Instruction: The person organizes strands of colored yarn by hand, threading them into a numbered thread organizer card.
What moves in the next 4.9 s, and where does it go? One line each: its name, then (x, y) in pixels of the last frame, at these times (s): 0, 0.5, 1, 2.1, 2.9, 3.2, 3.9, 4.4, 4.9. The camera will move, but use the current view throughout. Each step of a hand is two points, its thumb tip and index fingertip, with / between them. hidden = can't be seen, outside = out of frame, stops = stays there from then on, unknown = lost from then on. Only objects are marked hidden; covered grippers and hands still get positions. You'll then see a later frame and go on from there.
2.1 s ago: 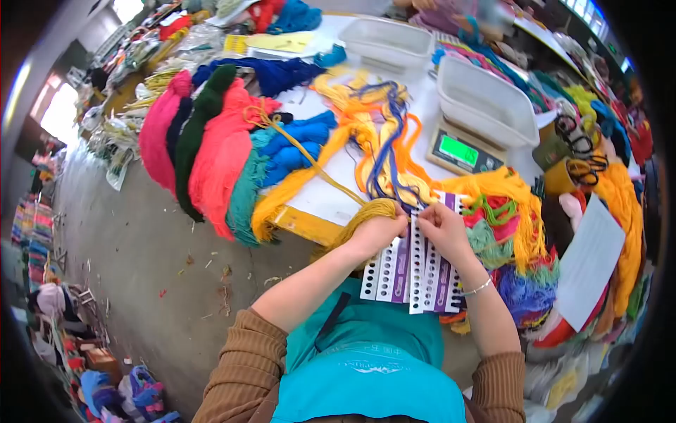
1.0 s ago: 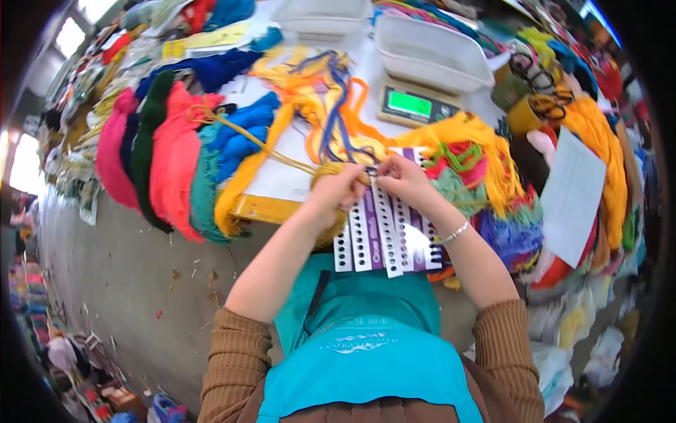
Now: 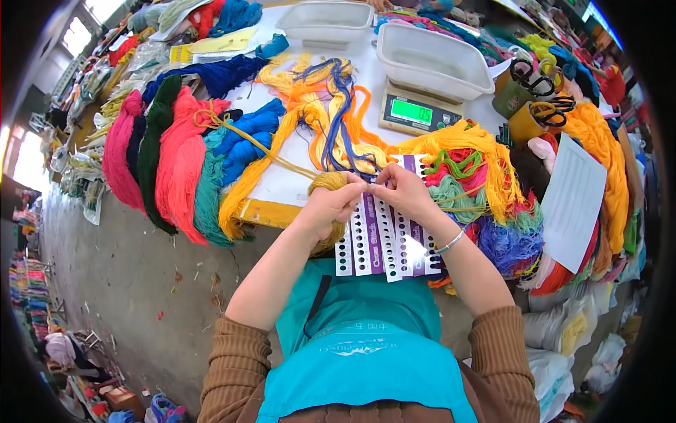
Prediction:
mustard yellow yarn skein: (326, 184) (314, 185) (321, 187) (337, 176) (244, 180) (313, 233) (329, 240) (277, 227) (236, 250)
left hand: (364, 185)/(362, 188) (344, 174)/(349, 178) (352, 182)/(355, 188) (372, 176)/(366, 190) (232, 129)/(249, 119) (300, 194)/(332, 181) (324, 205)/(359, 200) (201, 196)/(206, 199) (166, 209)/(178, 187)
right hand: (369, 188)/(383, 186) (382, 189)/(382, 184) (372, 188)/(381, 185) (380, 171)/(377, 179) (387, 192)/(380, 180) (354, 213)/(353, 207) (358, 221)/(355, 221) (509, 138)/(505, 141) (557, 118)/(550, 103)

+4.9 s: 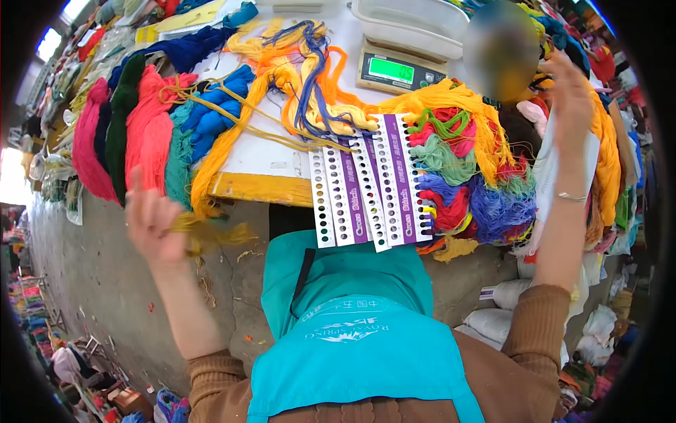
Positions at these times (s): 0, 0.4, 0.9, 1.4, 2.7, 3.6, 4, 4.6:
mustard yellow yarn skein: (206, 229) (326, 163) (332, 149) (345, 135) (355, 134) (217, 144) (188, 199) (142, 257)
white and purple thread organizer cards: (371, 185) (371, 185) (390, 191) (390, 191) (388, 194) (367, 183) stops
left hand: (129, 194)/(139, 168) (367, 160)/(368, 163) (367, 146)/(372, 146) (382, 148)/(383, 149) (390, 152)/(387, 157) (249, 140)/(253, 102) (154, 219)/(177, 228) (162, 246)/(181, 175)
right hand: (553, 78)/(546, 62) (379, 177)/(369, 153) (391, 141)/(391, 142) (390, 143)/(392, 143) (385, 137)/(386, 139) (309, 162)/(307, 119) (226, 206)/(220, 197) (230, 231)/(229, 230)

